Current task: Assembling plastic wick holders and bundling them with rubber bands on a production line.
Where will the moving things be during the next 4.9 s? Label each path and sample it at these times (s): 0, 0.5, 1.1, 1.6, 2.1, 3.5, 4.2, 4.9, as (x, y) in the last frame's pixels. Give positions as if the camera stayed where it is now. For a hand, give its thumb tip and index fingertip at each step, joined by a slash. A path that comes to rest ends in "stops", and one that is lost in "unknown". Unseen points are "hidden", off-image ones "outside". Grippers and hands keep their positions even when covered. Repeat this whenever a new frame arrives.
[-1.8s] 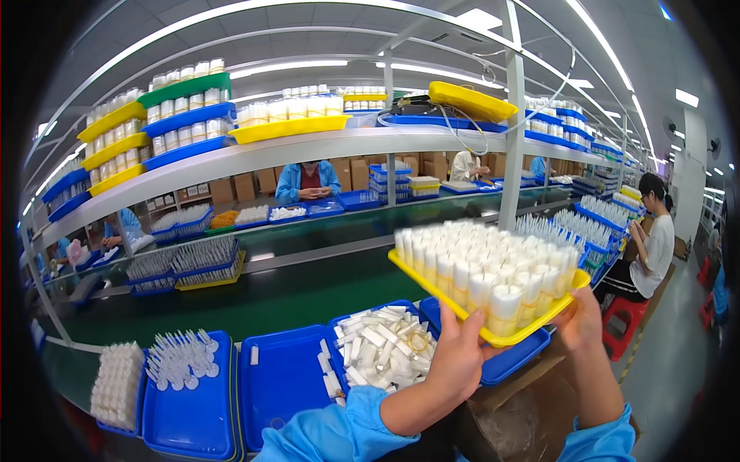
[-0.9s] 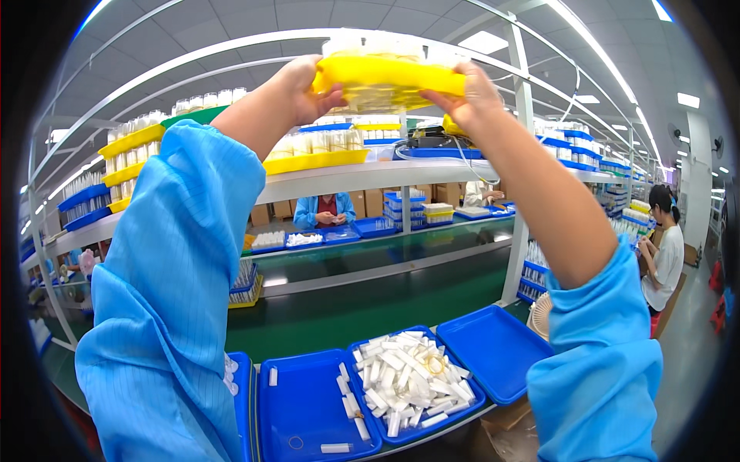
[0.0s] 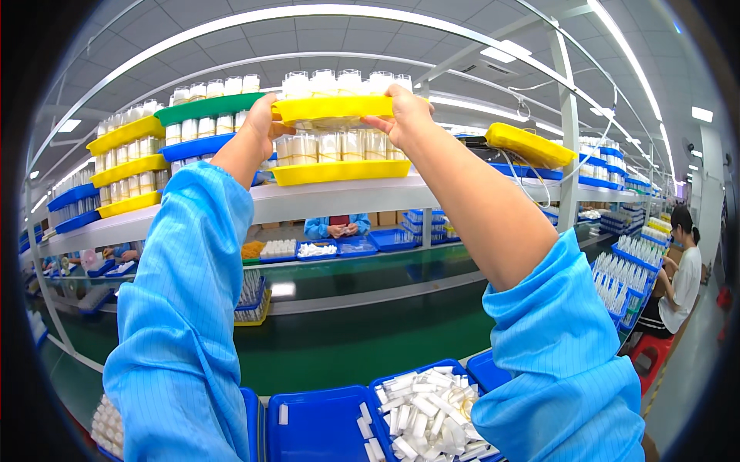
yellow tray of wick bundles: (341, 104) (336, 115) (344, 119) (341, 120) hidden hidden hidden hidden
left hand: (272, 94)/(293, 103) (270, 105)/(286, 117) (259, 112)/(263, 129) (265, 118)/(277, 140) (297, 127)/(265, 107) outside outside outside
right hand: (387, 94)/(415, 108) (389, 107)/(390, 110) (412, 115)/(419, 126) (395, 166)/(405, 156) (398, 158)/(407, 149) outside/(367, 460) (390, 458)/(381, 446) outside/(388, 455)

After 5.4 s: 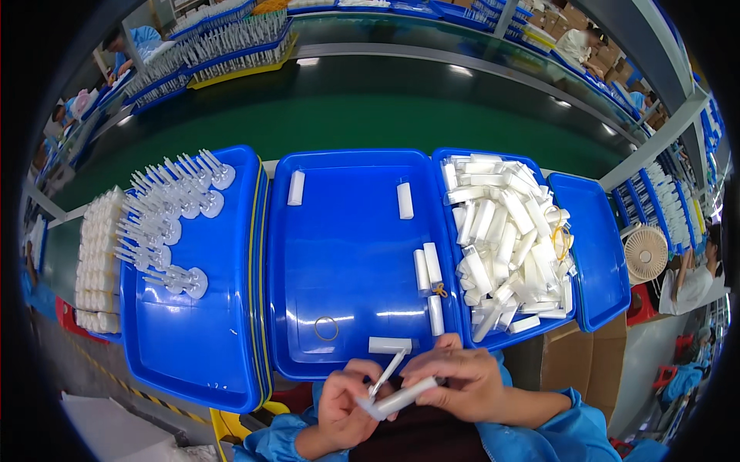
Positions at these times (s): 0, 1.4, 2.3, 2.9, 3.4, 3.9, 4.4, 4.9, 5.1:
clear pronged wick holder: (377, 393) (381, 384) (347, 381) (359, 393) (390, 388) (394, 392) (384, 407) (349, 386) (338, 392)
white wick in clear sleeve: (405, 396) (397, 385) (358, 367) (374, 379) (404, 377) (408, 389) hidden hidden hidden
white wick in clear sleeve: (390, 345) (423, 334) (382, 360) (357, 373) (386, 368) (388, 373) hidden hidden hidden
white wick in clear sleeve: (422, 270) (422, 270) (422, 270) (386, 308) (418, 324) (416, 354) (406, 390) (353, 367) (350, 372)
white wick in clear sleeve: (432, 263) (432, 263) (432, 263) (432, 263) (432, 263) (432, 263) (432, 263) (375, 301) (361, 311)
left hand: (373, 408)/(364, 392) (375, 400)/(372, 404) (353, 405)/(338, 395) (368, 414)/(362, 413) (391, 413)/(394, 411) (388, 418)/(395, 422) (386, 423)/(371, 408) (354, 400)/(340, 394) (342, 405)/(331, 399)
right hand: (414, 402)/(410, 379) (433, 318)/(406, 289) (418, 291)/(423, 249) (408, 311)/(396, 295) (430, 297)/(407, 271) (425, 338)/(405, 304) (411, 383)/(386, 350) (375, 328)/(376, 296) (379, 318)/(381, 306)

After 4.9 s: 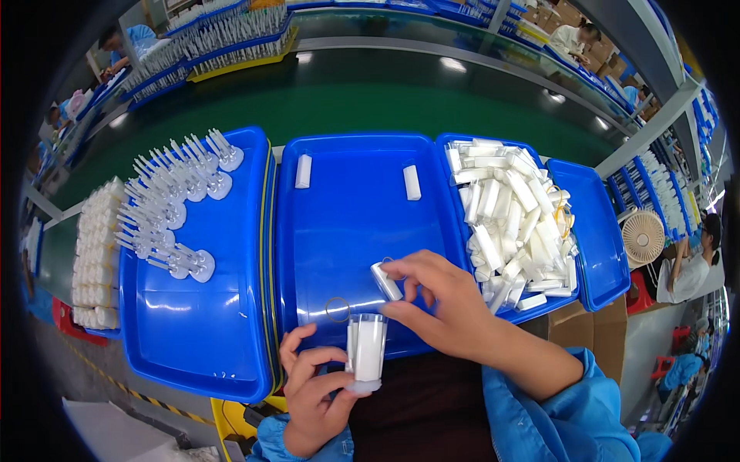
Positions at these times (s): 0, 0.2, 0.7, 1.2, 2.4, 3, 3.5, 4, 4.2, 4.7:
clear pronged wick holder: (364, 370) (354, 375) (394, 381) (399, 385) (411, 399) (407, 401) (357, 421) (323, 378) (315, 385) (330, 370)
white wick in clear sleeve: (368, 349) (366, 354) (411, 366) (420, 365) (433, 388) hidden hidden hidden hidden hidden
white wick in clear sleeve: (386, 282) (370, 296) (415, 322) (420, 317) (435, 353) (418, 386) hidden hidden hidden hidden
tan rubber band: (338, 308) (338, 308) (338, 308) (338, 308) (338, 308) (338, 308) (338, 308) (338, 308) (348, 322) (381, 362)
left hand: (370, 384)/(356, 379) (359, 389)/(347, 383) (396, 403)/(396, 396) (401, 404)/(403, 395) (409, 420)/(415, 416) (407, 412)/(366, 386) (370, 454)/(389, 402) (369, 379)/(339, 361) (357, 372)/(335, 367) (380, 375)/(358, 359)
right hand: (391, 306)/(391, 273) (391, 300)/(393, 287) (432, 319)/(408, 308) (441, 313)/(413, 302) (448, 339)/(434, 328) (428, 372)/(415, 365) (352, 351)/(339, 328) (370, 321)/(372, 310) (346, 304)/(345, 291) (393, 361)/(380, 340)

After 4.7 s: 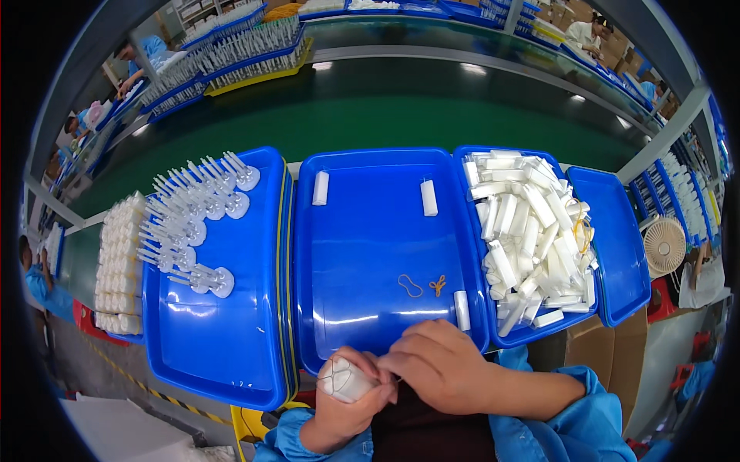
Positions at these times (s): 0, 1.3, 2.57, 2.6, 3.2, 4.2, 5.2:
clear pronged wick holder: (345, 380) (434, 375) (589, 180) stops
tan rubber band: (391, 377) (527, 361) hidden hidden hidden hidden hidden
left hand: (390, 388)/(369, 373) (480, 376)/(464, 358) (389, 363)/(378, 326) (390, 368)/(375, 327) (381, 376)/(375, 322) (387, 379)/(378, 325) (386, 380)/(378, 325)
right hand: (403, 375)/(391, 355) (518, 393)/(490, 333) (616, 115)/(620, 106) (625, 78)/(624, 72) unknown

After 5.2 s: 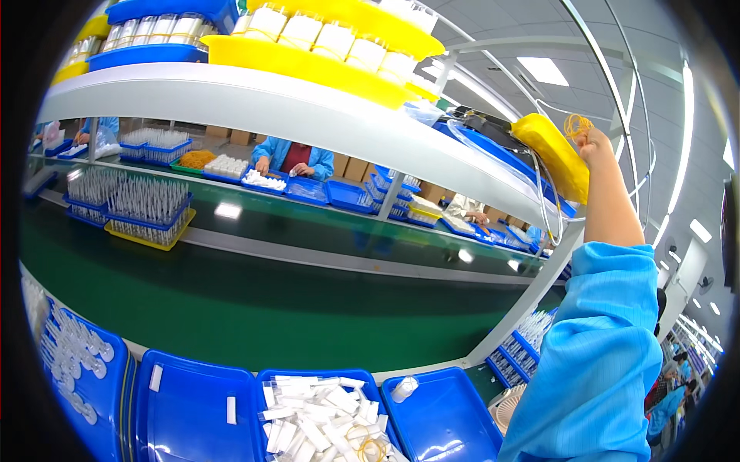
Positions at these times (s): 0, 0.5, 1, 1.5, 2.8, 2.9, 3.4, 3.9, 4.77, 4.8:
clear pronged wick holder: hidden hidden hidden (82, 407) outside outside outside outside outside outside
bunch of yellow rubber bands: (577, 127) (584, 105) (311, 357) outside outside stops
right hand: (583, 130)/(582, 125) (591, 105)/(589, 106) (333, 348)/(322, 340) outside outside outside outside outside (351, 364)/(343, 343) (369, 350)/(361, 334)

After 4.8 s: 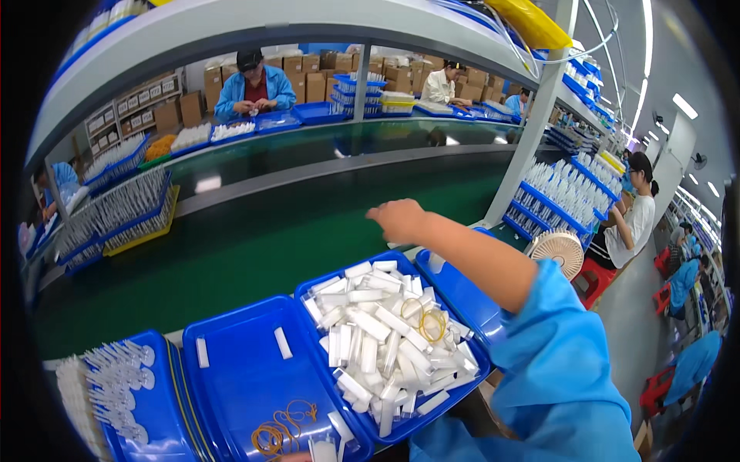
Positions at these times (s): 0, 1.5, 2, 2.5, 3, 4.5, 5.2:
clear pronged wick holder: (324, 454) hidden outside outside outside outside outside
white wick in clear sleeve: (327, 452) (308, 436) (342, 457) outside outside outside hidden
white wick in clear sleeve: hidden (375, 216) (387, 375) (364, 424) (373, 453) outside hidden
white wick in clear sleeve: hidden hidden hidden hidden hidden (341, 427) outside
right hand: (389, 231)/(375, 219) (381, 220)/(383, 218) (372, 393)/(358, 373) (354, 412)/(329, 387) (377, 452)/(349, 419) (336, 423)/(319, 389) outside/(328, 444)

